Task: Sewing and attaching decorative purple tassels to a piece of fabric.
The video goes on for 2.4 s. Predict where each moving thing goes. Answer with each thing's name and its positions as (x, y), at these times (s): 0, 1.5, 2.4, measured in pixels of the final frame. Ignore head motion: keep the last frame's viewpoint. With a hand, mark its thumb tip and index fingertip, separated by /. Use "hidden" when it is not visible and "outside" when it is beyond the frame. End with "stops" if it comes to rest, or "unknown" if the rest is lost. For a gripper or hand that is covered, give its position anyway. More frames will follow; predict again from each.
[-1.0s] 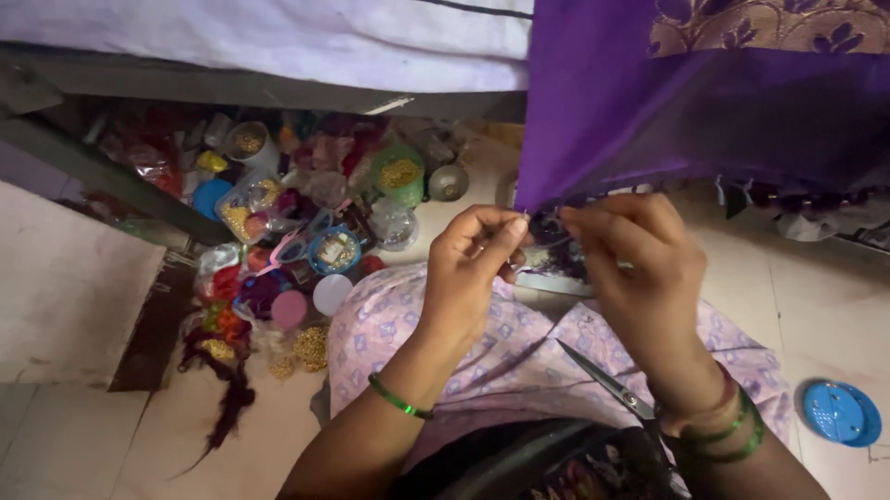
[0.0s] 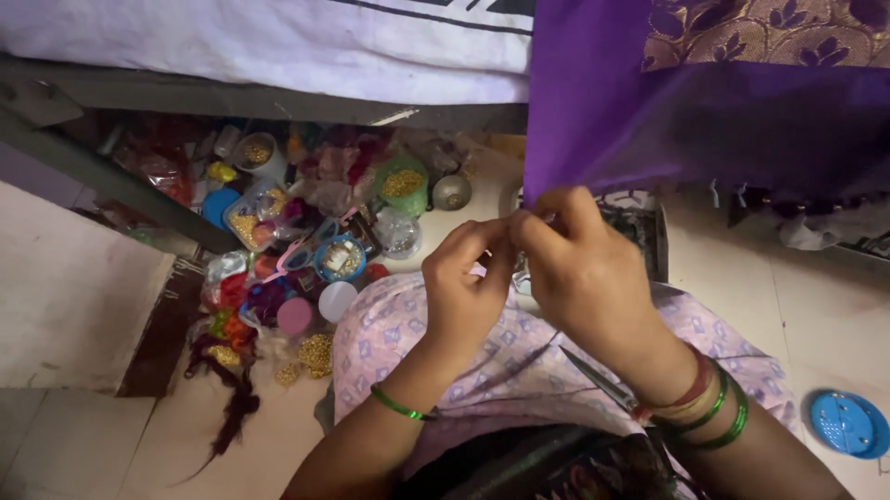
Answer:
purple tassel with thread: (512, 231) (527, 245) (528, 245)
left hand: (507, 237)/(512, 218) (514, 240)/(522, 233) (515, 240)/(526, 233)
right hand: (538, 241)/(521, 217) (541, 237)/(541, 224) (561, 248)/(558, 220)

